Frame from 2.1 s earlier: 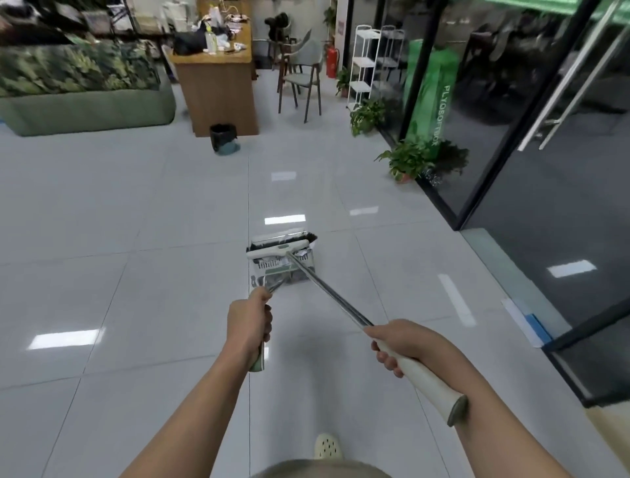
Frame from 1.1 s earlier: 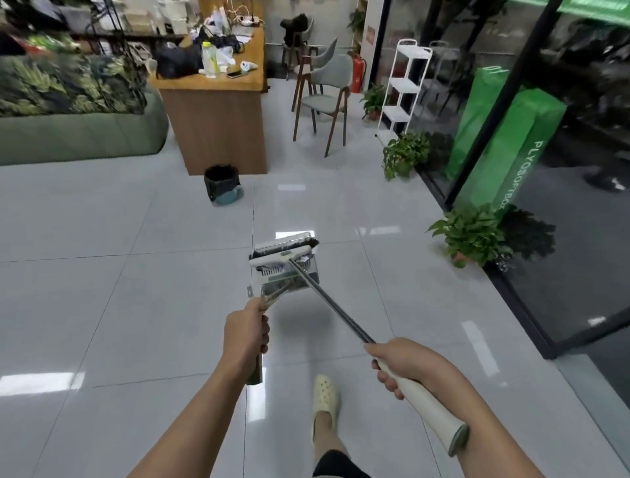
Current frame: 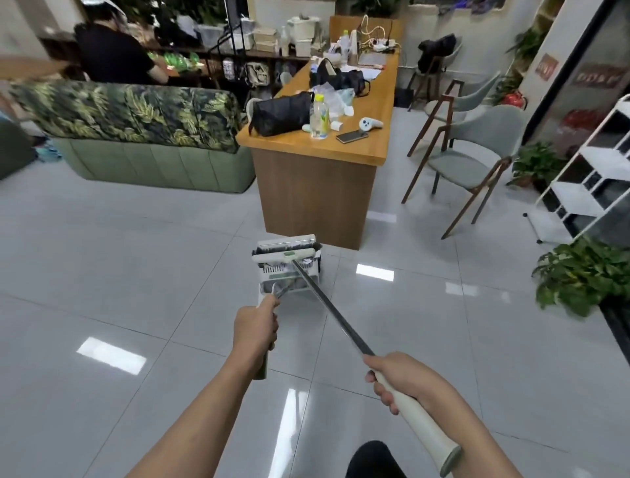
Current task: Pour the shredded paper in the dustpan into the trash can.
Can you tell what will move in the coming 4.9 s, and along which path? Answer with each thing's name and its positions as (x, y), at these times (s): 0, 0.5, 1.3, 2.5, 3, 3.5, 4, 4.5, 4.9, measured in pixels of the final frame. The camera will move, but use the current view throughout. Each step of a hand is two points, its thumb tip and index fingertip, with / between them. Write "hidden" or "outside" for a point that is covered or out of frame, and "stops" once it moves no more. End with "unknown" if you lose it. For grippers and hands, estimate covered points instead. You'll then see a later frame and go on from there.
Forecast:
long-handled white and green dustpan: (285, 273) (304, 198) (326, 187) (355, 173) (356, 173) (351, 175) (354, 175) (355, 168) (356, 164)
broom with metal pole and white grip: (346, 326) (352, 232) (373, 216) (406, 191) (410, 194) (416, 196) (420, 196) stops
bunch of shredded white paper: hidden hidden hidden (295, 228) (296, 229) (294, 230) (302, 232) (309, 238) (313, 240)
left hand: (276, 302)/(269, 318) (306, 229)/(304, 230) (326, 205)/(327, 208) (381, 201)/(385, 201) (385, 202)/(389, 203) (383, 212)/(382, 216) (386, 211)/(384, 215) (388, 206)/(385, 211) (387, 203)/(389, 207)
right hand: (364, 359)/(372, 381) (371, 251)/(379, 261) (388, 233)/(399, 235) (427, 206)/(438, 207) (432, 210)/(441, 211) (436, 213)/(447, 213) (440, 214)/(451, 214) stops

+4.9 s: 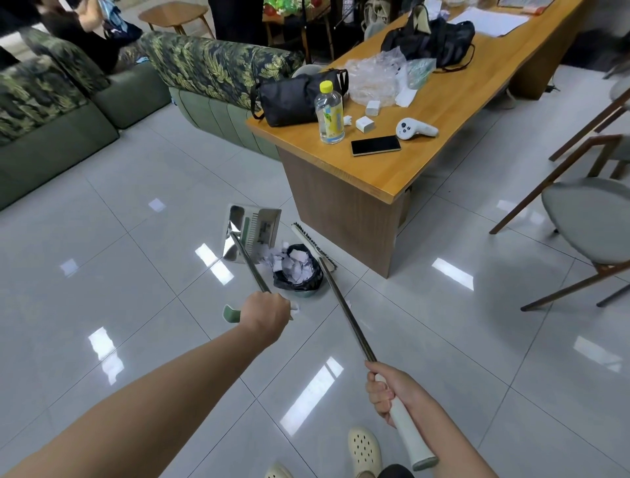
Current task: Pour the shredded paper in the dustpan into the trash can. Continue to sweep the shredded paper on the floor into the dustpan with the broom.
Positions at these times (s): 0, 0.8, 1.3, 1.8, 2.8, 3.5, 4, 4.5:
long-handled white and green dustpan: (248, 235) (236, 240) (203, 282) (58, 413) outside hidden hidden hidden
broom with metal pole and white grip: (348, 315) (338, 311) (304, 299) (135, 374) outside hidden hidden hidden
left hand: (274, 308)/(276, 313) (261, 306)/(263, 309) (222, 329)/(226, 330) (74, 456)/(72, 457) outside unknown
right hand: (362, 366)/(374, 379) (351, 359)/(363, 370) (322, 342)/(332, 351) (158, 402)/(166, 402) outside unknown

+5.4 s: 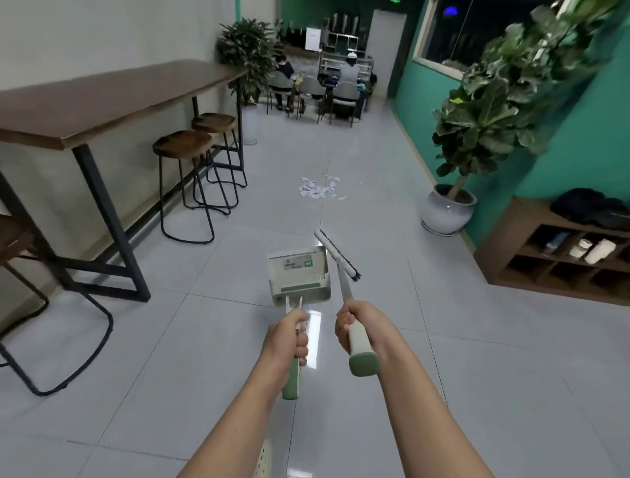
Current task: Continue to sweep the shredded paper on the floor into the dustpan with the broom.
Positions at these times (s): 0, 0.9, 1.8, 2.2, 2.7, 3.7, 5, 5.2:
long-handled white and green dustpan: (299, 279) (355, 127) (369, 109) (376, 107) (368, 98) (353, 107) (354, 115) (355, 114)
broom with metal pole and white grip: (346, 292) (369, 127) (379, 108) (386, 105) (383, 103) (368, 113) (351, 109) (353, 107)
left hand: (308, 318)/(300, 327) (355, 136)/(356, 138) (373, 112)/(372, 114) (377, 108)/(378, 110) (373, 98)/(372, 100) (358, 110)/(360, 111) (359, 116)/(360, 116) (361, 115)/(362, 115)
right hand: (337, 319)/(351, 314) (363, 134)/(365, 135) (377, 114)/(380, 109) (385, 107)/(388, 105) (385, 104)/(387, 104) (366, 116)/(366, 115) (355, 112)/(353, 111) (357, 108)/(354, 110)

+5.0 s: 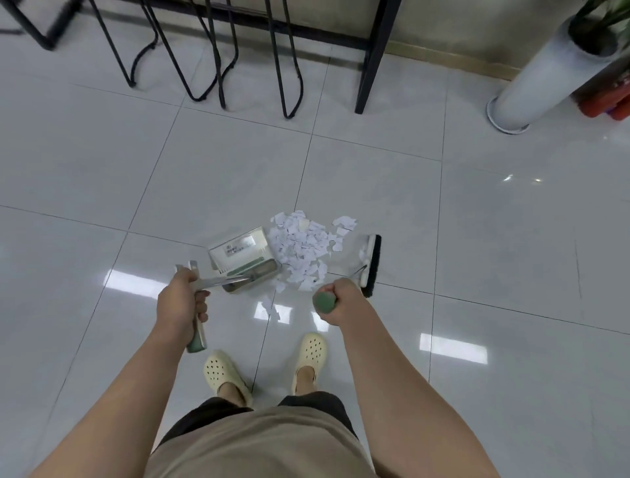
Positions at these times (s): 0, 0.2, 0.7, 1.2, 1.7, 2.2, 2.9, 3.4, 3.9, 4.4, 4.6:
long-handled white and green dustpan: (242, 262) (230, 266) (129, 352) (85, 438) (154, 374) (148, 381) (174, 395) (221, 327) (215, 329) (247, 316) (266, 312)
broom with metal pole and white grip: (354, 275) (352, 275) (195, 351) (180, 417) (252, 348) (196, 340) (276, 310) (276, 292) (280, 262) (332, 262) (343, 238)
pile of shredded white paper: (303, 247) (303, 247) (303, 247) (303, 247) (244, 302) (308, 242) stops
left hand: (193, 277)/(199, 284) (189, 285)/(197, 291) (102, 369)/(106, 374) (52, 450)/(51, 455) (90, 407)/(105, 404) (70, 450)/(82, 449) (121, 430)/(126, 434) (144, 390)/(164, 385) (184, 368)/(194, 375) (218, 334)/(223, 347) (244, 315)/(243, 331)
right hand: (329, 289)/(328, 281) (329, 294)/(328, 281) (192, 374)/(197, 371) (208, 418)/(210, 419) (263, 357)/(268, 361) (214, 341)/(227, 344) (291, 309)/(296, 306) (287, 294)/(297, 298) (293, 268)/(301, 271) (352, 298)/(361, 296) (359, 270)/(365, 284)

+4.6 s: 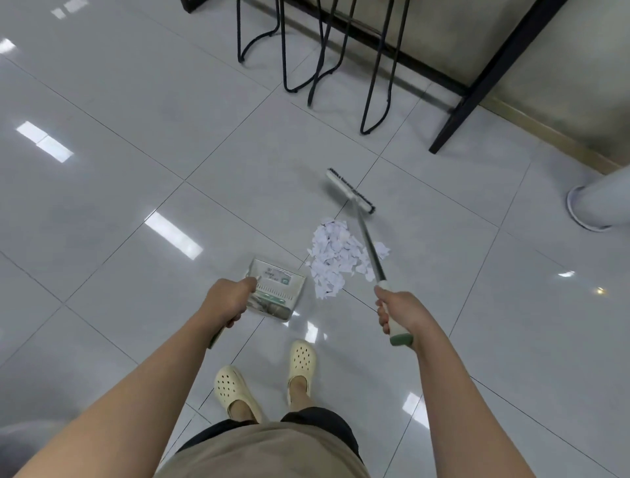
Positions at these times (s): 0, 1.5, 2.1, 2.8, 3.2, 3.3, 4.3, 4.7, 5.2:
long-handled white and green dustpan: (274, 290) (269, 216) (245, 177) (241, 201) (265, 194) (265, 195) (255, 225) (259, 230) (238, 245)
broom with metal pole and white grip: (372, 252) (337, 243) (275, 249) (343, 259) (323, 281) (306, 291) (309, 319) (254, 309) (271, 347)
pile of shredded white paper: (339, 256) (339, 256) (318, 258) (308, 259) (323, 260) (320, 263) (289, 267) (291, 270) (292, 272)
left hand: (253, 283)/(247, 297) (264, 204)/(249, 207) (258, 196)/(251, 199) (234, 206)/(224, 200) (281, 221)/(272, 221) (280, 223)/(272, 223) (243, 223)/(234, 216) (257, 218)/(244, 211) (218, 236)/(203, 231)
right hand: (375, 289)/(376, 305) (332, 271)/(331, 272) (275, 286)/(268, 296) (340, 289)/(324, 303) (314, 310)/(306, 319) (296, 323)/(286, 334) (295, 346)/(280, 349) (240, 345)/(221, 358) (265, 384)/(242, 399)

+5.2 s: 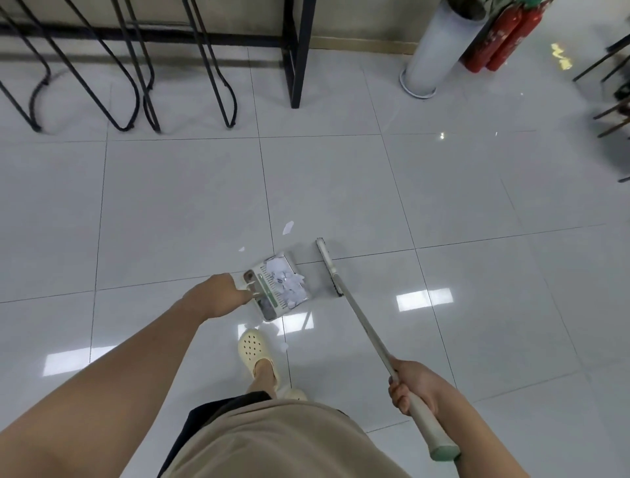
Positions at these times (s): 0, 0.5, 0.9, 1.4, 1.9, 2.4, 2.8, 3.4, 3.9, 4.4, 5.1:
long-handled white and green dustpan: (273, 288) (264, 351) (220, 387) (169, 396) (197, 348) (195, 295) (143, 274) (243, 218) (316, 173) (334, 167) (313, 172)
broom with metal pole and white grip: (371, 333) (378, 373) (334, 416) (251, 388) (255, 328) (259, 281) (261, 249) (348, 170) (397, 156) (392, 195) (399, 163)
pile of shredded white paper: (285, 280) (273, 343) (232, 380) (175, 388) (203, 338) (196, 282) (148, 258) (252, 200) (329, 156) (343, 151) (319, 151)
left hand: (249, 295)/(232, 302) (187, 394)/(169, 419) (142, 429)/(114, 450) (92, 444)/(69, 475) (118, 400)/(106, 430) (96, 352)/(88, 375) (47, 319)/(38, 349) (185, 250)/(170, 271) (296, 178)/(281, 185) (315, 163)/(307, 167) (300, 180)/(297, 185)
right hand: (391, 360)/(394, 382) (385, 393)/(391, 415) (328, 442)/(328, 456) (224, 394)/(231, 390) unknown

